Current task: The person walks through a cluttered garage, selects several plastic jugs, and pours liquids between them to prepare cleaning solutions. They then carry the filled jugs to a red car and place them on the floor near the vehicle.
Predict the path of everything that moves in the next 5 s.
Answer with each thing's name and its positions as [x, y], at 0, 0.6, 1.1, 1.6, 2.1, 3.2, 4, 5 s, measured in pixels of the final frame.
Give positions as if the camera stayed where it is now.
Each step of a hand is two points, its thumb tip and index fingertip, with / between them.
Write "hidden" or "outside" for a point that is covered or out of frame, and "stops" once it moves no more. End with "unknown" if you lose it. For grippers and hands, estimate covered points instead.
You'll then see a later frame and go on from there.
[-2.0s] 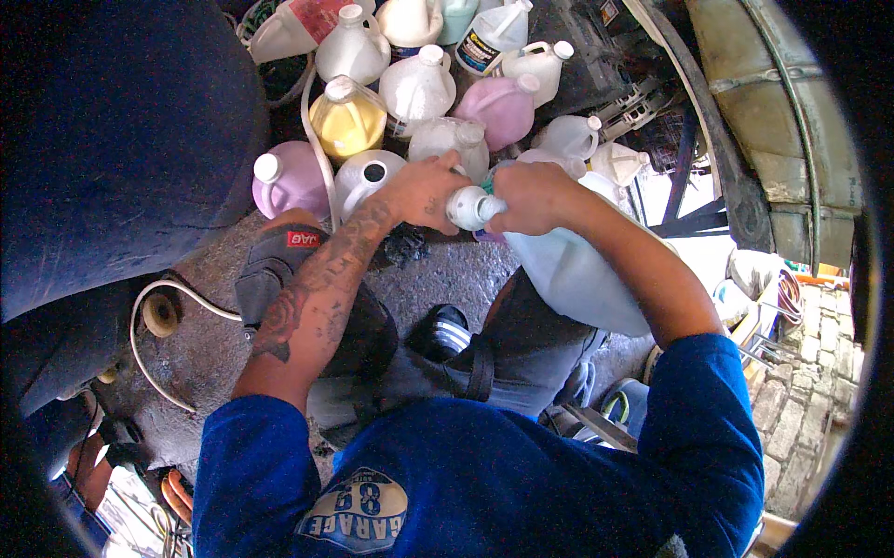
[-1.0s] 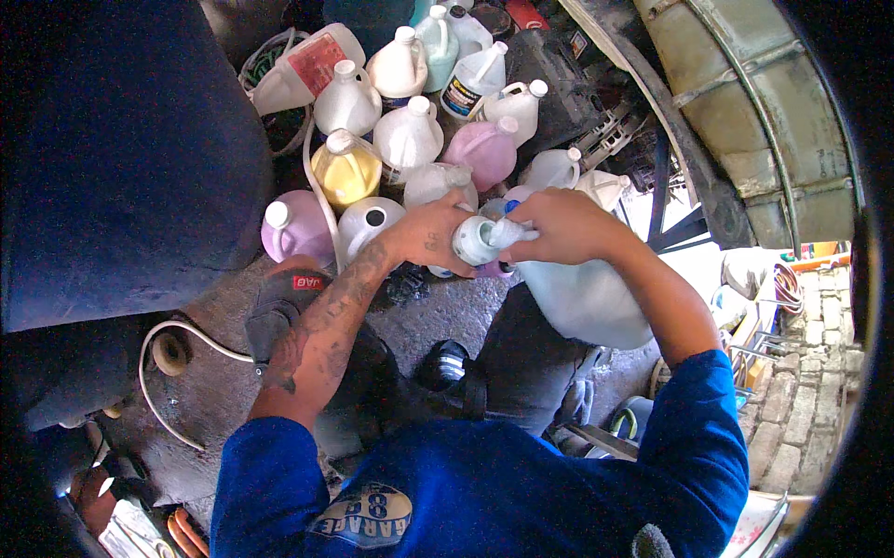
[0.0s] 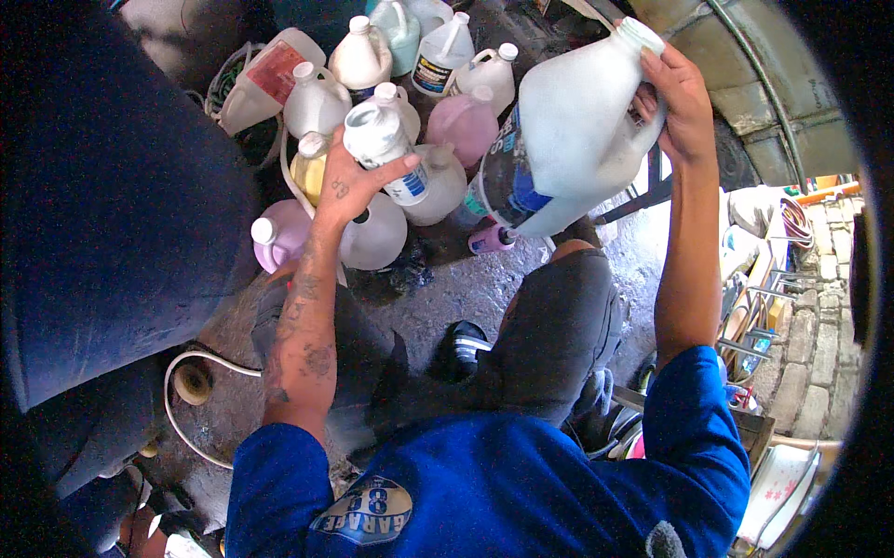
large white jug with dark blue label: [570, 137] [670, 204] [671, 195] [673, 145] [662, 127] [671, 95] [655, 93] [666, 132]
small white bottle with blue lettering: [387, 153] [413, 189] [466, 216] [473, 211] [475, 206] [487, 199] [481, 208] [485, 206]
left hand: [411, 158]/[388, 133] [438, 204]/[421, 162] [470, 250]/[466, 196] [482, 252]/[467, 193] [485, 247]/[469, 187] [495, 236]/[482, 182] [488, 236]/[474, 179] [496, 246]/[485, 188]
right hand: [648, 60]/[621, 32] [772, 153]/[754, 133] [564, 194]/[564, 162] [529, 199]/[527, 178] [520, 175]/[516, 168] [511, 175]/[513, 162] [512, 207]/[503, 183] [519, 185]/[520, 173]

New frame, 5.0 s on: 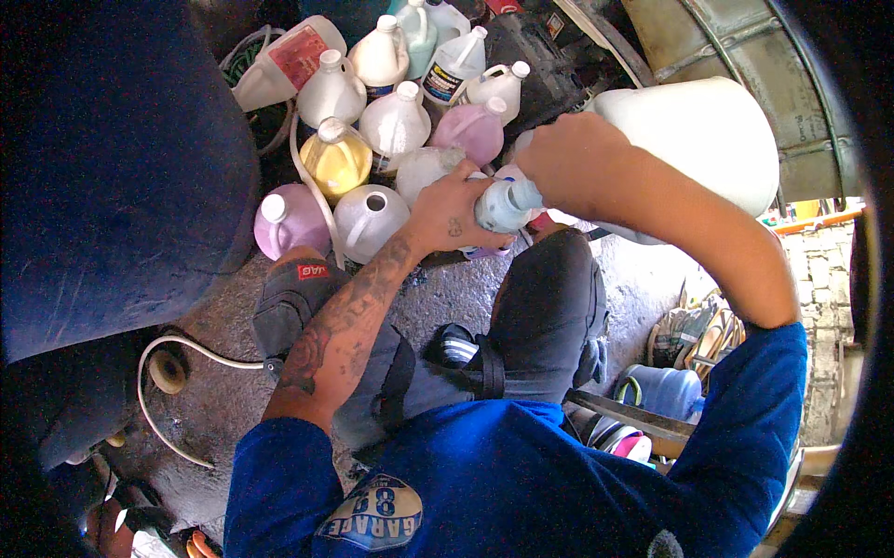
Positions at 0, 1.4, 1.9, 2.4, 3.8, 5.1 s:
large white jug with dark blue label: [673, 151] [637, 177] [578, 157] [485, 127] [230, 394] hidden
small white bottle with blue lettering: [499, 206] [479, 203] [470, 167] [212, 275] [163, 354] [375, 149]
left hand: [507, 244]/[499, 190] [486, 241]/[475, 186] [476, 193]/[473, 131] [264, 272]/[169, 239] [194, 350]/[142, 358] [210, 333]/[210, 334]
right hand: [545, 184]/[545, 175] [555, 196]/[539, 169] [576, 146]/[542, 94] [551, 51]/[500, 4] [253, 368]/[244, 358] [384, 180]/[361, 139]

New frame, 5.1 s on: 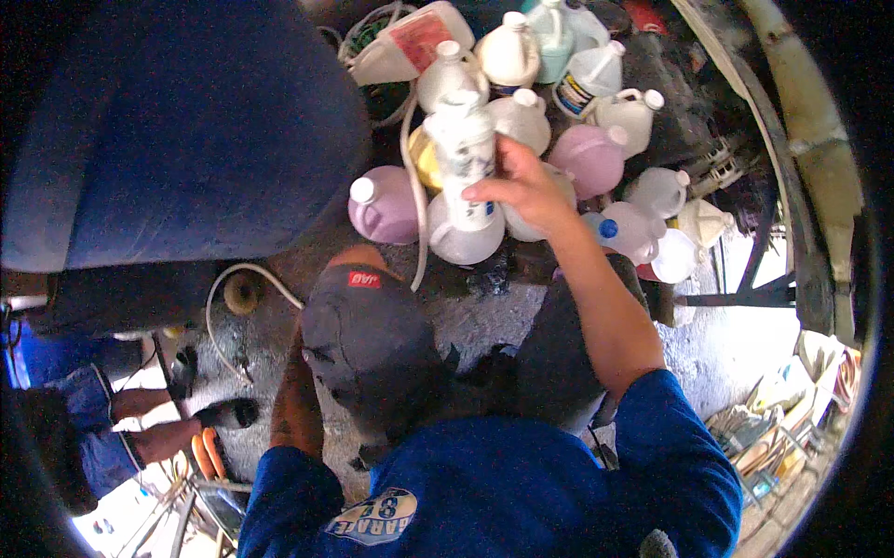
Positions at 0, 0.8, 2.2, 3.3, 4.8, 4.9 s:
small white bottle with blue lettering: [465, 160] [441, 196] [474, 192] [473, 192] [441, 158] [445, 141]
black cap with white nozzle: hidden [367, 147] [407, 118] [406, 120] [379, 75] [386, 70]
left hand: [288, 276]/[288, 276] [343, 115]/[332, 86] [377, 92]/[379, 78] [424, 101]/[424, 101] [359, 76]/[369, 63] [365, 79]/[371, 68]
right hand: [465, 196]/[455, 145] [444, 240]/[440, 162] [490, 199]/[450, 178] [467, 214]/[456, 170] [475, 208]/[442, 154] [447, 207]/[465, 130]

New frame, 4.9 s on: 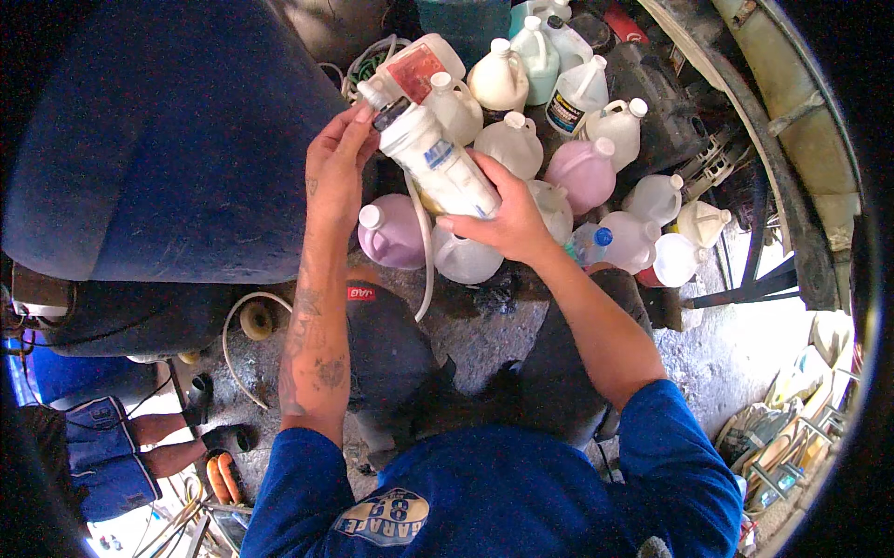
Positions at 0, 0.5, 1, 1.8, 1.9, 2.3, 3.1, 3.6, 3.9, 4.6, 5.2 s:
small white bottle with blue lettering: [439, 165] [437, 172] [503, 265] [498, 330] stops
black cap with white nozzle: [383, 105] [369, 125] [509, 261] [501, 332] stops
small pink bottle: hidden hidden [576, 287] [576, 287] [576, 287] [576, 287] [620, 281] [547, 251] [470, 261] [489, 293] [446, 202]
black cap with pink nozzle: hidden hidden hidden hidden [595, 286] [604, 282] [620, 273] [516, 163] [424, 170] [434, 226] [393, 148]
left hand: [365, 113]/[371, 103] [372, 123]/[369, 113] [512, 284]/[527, 222] [491, 339]/[514, 319] [494, 326]/[498, 308] [370, 247]/[348, 247] [364, 254]/[342, 253] [538, 202]/[562, 136] [452, 199]/[483, 124] [476, 253]/[495, 165] [443, 136]/[415, 126]
right hand: [445, 225]/[458, 154] [447, 228]/[458, 159] [666, 177]/[651, 157] [638, 210]/[635, 196] [630, 188]/[629, 176] [644, 305]/[645, 309] [605, 293]/[615, 268] [578, 194]/[499, 266] [506, 269]/[430, 273] [517, 299]/[453, 323] [459, 235]/[437, 191]

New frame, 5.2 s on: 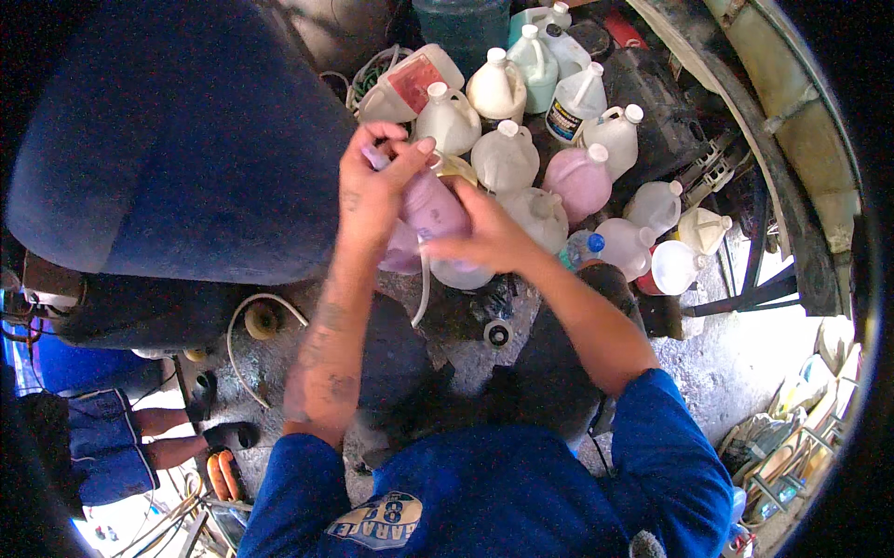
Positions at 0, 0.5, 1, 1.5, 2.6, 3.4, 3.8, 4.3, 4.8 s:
small pink bottle: [430, 206] [418, 213] [382, 203] [296, 248] [307, 275] [298, 281] [280, 305] [263, 265] [427, 255]
black cap with pink nozzle: [383, 156] [352, 187] [373, 230] [289, 274] hidden [295, 252] [273, 274] [256, 228] hidden
purple gallon jug: [400, 248] [400, 248] [400, 248] [400, 248] [400, 248] [376, 243] [407, 230] [368, 128] [612, 290]
left hand: [429, 144]/[403, 135] [378, 155]/[358, 148] [413, 232]/[382, 193] [316, 258]/[296, 245] [322, 292]/[308, 250] [308, 300]/[284, 264] [277, 324]/[253, 284] [274, 288]/[241, 238] [450, 285]/[439, 234]
right hand: [443, 239]/[428, 197] [424, 241]/[440, 186] [389, 252]/[393, 180] [353, 229]/[373, 216] [322, 226]/[326, 210] [351, 236]/[370, 236] [382, 221]/[391, 226] outside/[281, 31] [518, 251]/[554, 230]

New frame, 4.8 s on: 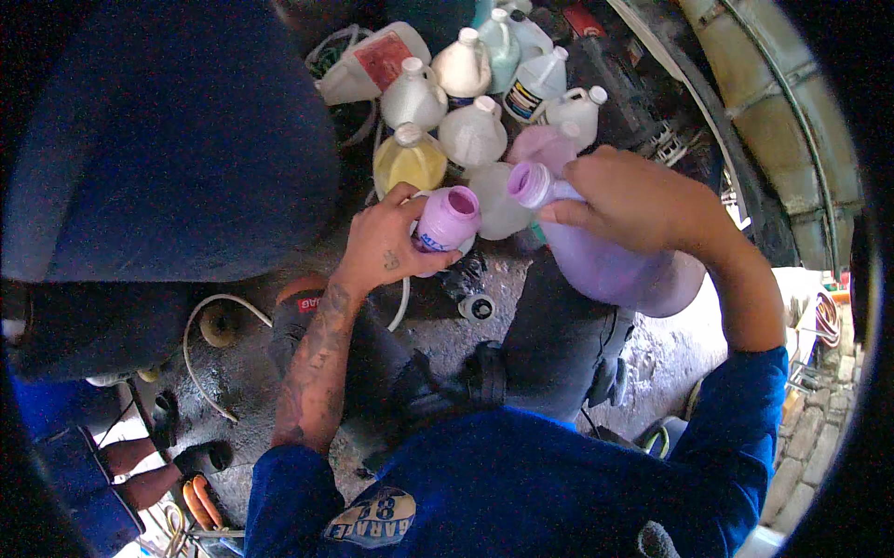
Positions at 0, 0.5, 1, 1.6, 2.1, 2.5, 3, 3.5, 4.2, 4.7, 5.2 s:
small pink bottle: [446, 223] [499, 242] [489, 245] [487, 256] [485, 260] stops
purple gallon jug: [615, 251] [641, 277] [632, 269] [629, 267] [628, 270] [627, 269] [626, 271] [622, 273] stops
left hand: [450, 259]/[433, 207] [498, 271]/[497, 221] [481, 275]/[488, 229] [474, 284]/[487, 247] [471, 288]/[488, 251] stops
right hand: [549, 213]/[571, 195] [548, 256]/[576, 245] [527, 253]/[547, 239] [522, 263]/[546, 249] [519, 266]/[542, 253] [519, 269]/[543, 255] [519, 269]/[543, 256] [513, 274]/[541, 261] stops

